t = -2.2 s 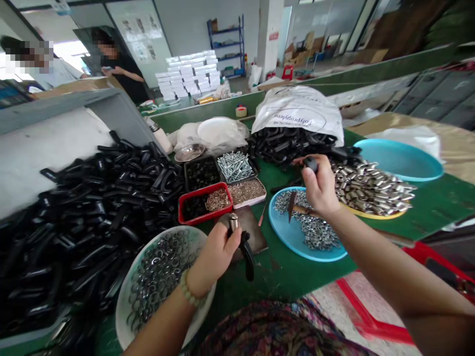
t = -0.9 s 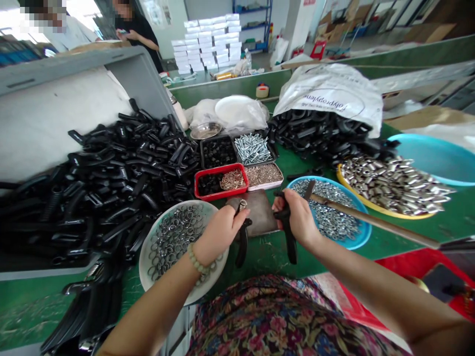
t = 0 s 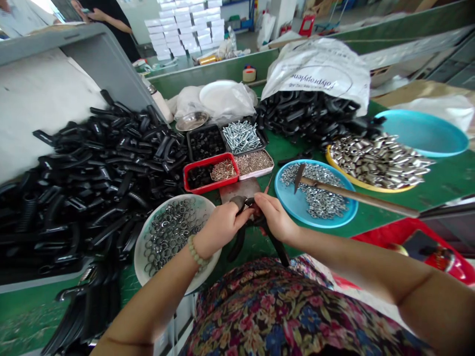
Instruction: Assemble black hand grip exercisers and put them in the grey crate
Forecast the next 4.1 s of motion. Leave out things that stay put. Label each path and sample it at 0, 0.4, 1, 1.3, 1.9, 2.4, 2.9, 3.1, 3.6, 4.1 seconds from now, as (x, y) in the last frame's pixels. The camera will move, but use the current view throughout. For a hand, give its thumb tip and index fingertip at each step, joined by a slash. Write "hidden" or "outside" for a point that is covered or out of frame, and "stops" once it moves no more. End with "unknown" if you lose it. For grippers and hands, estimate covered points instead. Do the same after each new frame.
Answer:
black grip handle with metal spring: (240, 232) (237, 221) (241, 212) (241, 212) (241, 212) (241, 212) (243, 209) (244, 208) (248, 209) (243, 207)
black hooked grip handle: (272, 233) (256, 214) (237, 199) (237, 199) (237, 199) (237, 199) (245, 196) (246, 194) (248, 196) (238, 197)
wooden-handled hammer: (347, 194) (347, 194) (347, 194) (347, 194) (347, 194) (347, 194) (352, 194) (355, 195) (293, 196) (257, 200)
left hand: (252, 209)/(244, 216) (242, 207)/(238, 204) (219, 171)/(221, 171) (220, 168)/(221, 169) (221, 167)/(221, 169) (214, 165)/(217, 161) (241, 201)/(245, 199) (242, 200)/(246, 188) (246, 204)/(250, 206) (243, 213)/(236, 191)
right hand: (256, 193)/(258, 211) (249, 180)/(242, 193) (227, 166)/(226, 167) (252, 178)/(246, 177) (259, 194)/(260, 196) (269, 197)/(264, 192) (305, 183)/(303, 181) (309, 184)/(309, 179) (289, 196)/(284, 190) (260, 200)/(258, 199)

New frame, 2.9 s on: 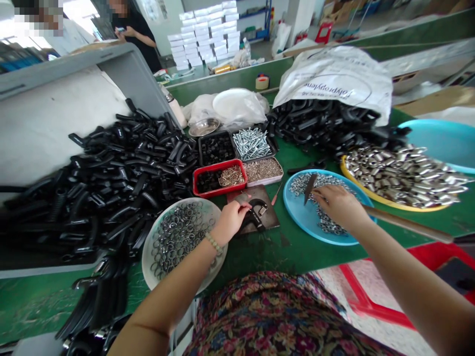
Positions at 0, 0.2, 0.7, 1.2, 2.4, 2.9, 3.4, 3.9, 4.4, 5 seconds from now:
black hooked grip handle: (252, 204) (253, 202) (255, 204) (245, 205) (255, 218) stops
wooden-handled hammer: (367, 211) (371, 212) (302, 208) (264, 210) (363, 221) stops
left hand: (248, 209)/(252, 207) (248, 208)/(253, 196) (252, 213)/(256, 215) (248, 221)/(243, 199) (256, 166)/(255, 170) (254, 162)/(254, 166) (253, 162)/(255, 162) (236, 196)/(236, 193) (243, 208)/(243, 207) (245, 212)/(246, 214)
right hand: (315, 195)/(314, 193) (320, 196)/(320, 191) (297, 207)/(292, 201) (266, 209)/(264, 209) (264, 173)/(261, 174) (250, 194)/(250, 194) (250, 196)/(250, 196) (256, 203)/(248, 201) (279, 200)/(274, 199) (299, 204)/(293, 202)

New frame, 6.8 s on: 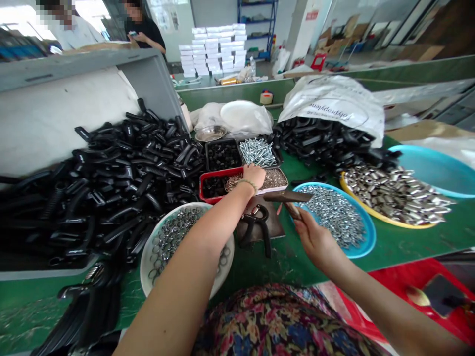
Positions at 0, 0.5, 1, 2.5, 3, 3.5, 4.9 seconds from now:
black grip handle with metal spring: (250, 227) (250, 227) (253, 219) stops
wooden-handled hammer: (294, 212) (304, 211) (301, 215) (299, 218) (302, 219) (302, 220) (296, 223)
left hand: (263, 176)/(262, 179) (262, 184)/(262, 186) (258, 217)/(256, 217) (257, 229)/(258, 222) (261, 237)/(259, 236) (259, 238)/(258, 240) (256, 227)/(255, 221)
right hand: (293, 221)/(286, 208) (302, 219)/(296, 210) (299, 224)/(293, 215) (298, 227)/(292, 221) (298, 228)/(292, 221) (298, 228)/(292, 221) (291, 231)/(285, 222)

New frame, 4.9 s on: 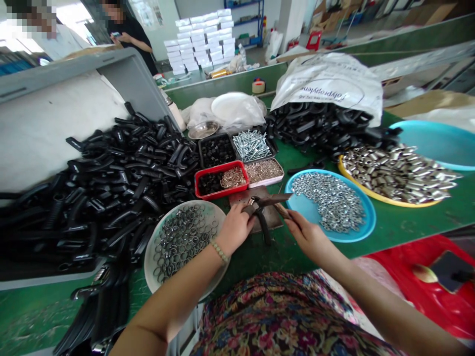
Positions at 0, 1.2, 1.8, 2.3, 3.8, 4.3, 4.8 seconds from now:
black grip handle with metal spring: (250, 213) (247, 221) (260, 210) (262, 213) (74, 246) hidden hidden
black hooked grip handle: (262, 220) (263, 220) (279, 208) (279, 203) hidden hidden hidden
wooden-handled hammer: (284, 213) (356, 219) stops
silver bolt: hidden hidden hidden hidden (259, 158) (278, 196) (263, 192)
left hand: (253, 220)/(252, 213) (221, 174)/(224, 176) (238, 199)/(239, 190) (246, 210)/(248, 202) (104, 241)/(102, 235) (226, 157)/(223, 156) (257, 186)/(258, 183)
right hand: (286, 221)/(281, 213) (269, 215)/(275, 215) (278, 198)/(275, 207) (273, 201)/(273, 209) (257, 162)/(256, 159) (281, 200)/(278, 196) (264, 193)/(263, 190)

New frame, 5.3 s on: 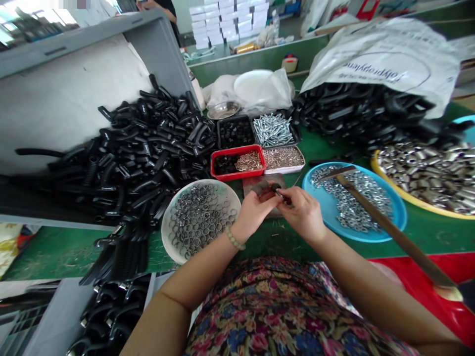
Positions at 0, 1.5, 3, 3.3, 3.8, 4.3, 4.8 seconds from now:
silver bolt: (279, 195) (271, 215) (305, 199) (289, 204) (283, 197) (266, 200) (275, 206)
small black adjustment knob: (275, 188) (278, 225) (315, 205) (296, 209) (291, 205) (274, 209) (283, 216)
black slotted grip handle: hidden hidden hidden hidden (191, 171) (181, 181) (244, 203)
left hand: (284, 199)/(277, 185) (236, 200)/(233, 202) (294, 199)/(295, 201) (273, 193)/(288, 202) (197, 179)/(204, 178) (193, 174)/(195, 172) (258, 195)/(254, 186)
right hand: (280, 199)/(277, 195) (281, 228)/(270, 224) (318, 206)/(309, 201) (302, 207)/(296, 203) (294, 205)/(290, 200) (279, 211)/(272, 205) (291, 222)/(275, 213)

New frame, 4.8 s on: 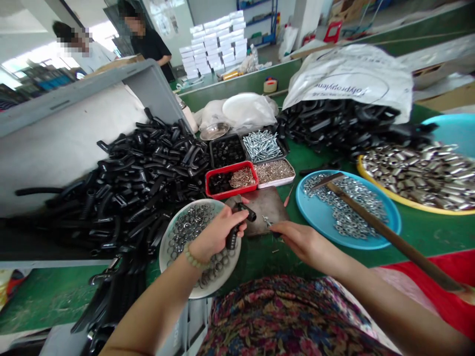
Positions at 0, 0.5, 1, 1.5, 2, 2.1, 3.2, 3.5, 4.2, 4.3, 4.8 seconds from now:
wooden-handled hammer: (380, 228) (380, 228) (380, 228) (380, 228) (380, 228) (380, 228) (380, 228) (380, 228) (380, 228) (379, 226) (291, 204)
silver bolt: (268, 222) (268, 217) (270, 227) (268, 234) (267, 230) (265, 229) (266, 212) stops
small black adjustment knob: (276, 232) (274, 228) (275, 238) (276, 239) (275, 235) (273, 235) (266, 220) stops
black slotted grip handle: (236, 223) (235, 225) (251, 227) (251, 227) (254, 230) (252, 229) (260, 210) stops
left hand: (248, 214)/(245, 205) (255, 218)/(240, 204) (271, 221)/(261, 212) (265, 232)/(259, 218) (271, 234)/(259, 218) (266, 229)/(256, 217) (264, 222)/(266, 205) stops
right hand: (285, 237)/(268, 230) (289, 236)/(269, 227) (281, 241)/(268, 233) (280, 239)/(272, 236) (278, 236)/(275, 224) (276, 236)/(272, 224) (282, 207)/(276, 206) (269, 202)/(268, 199) (284, 203)/(280, 195) (314, 193)/(319, 184) (284, 208)/(278, 199)

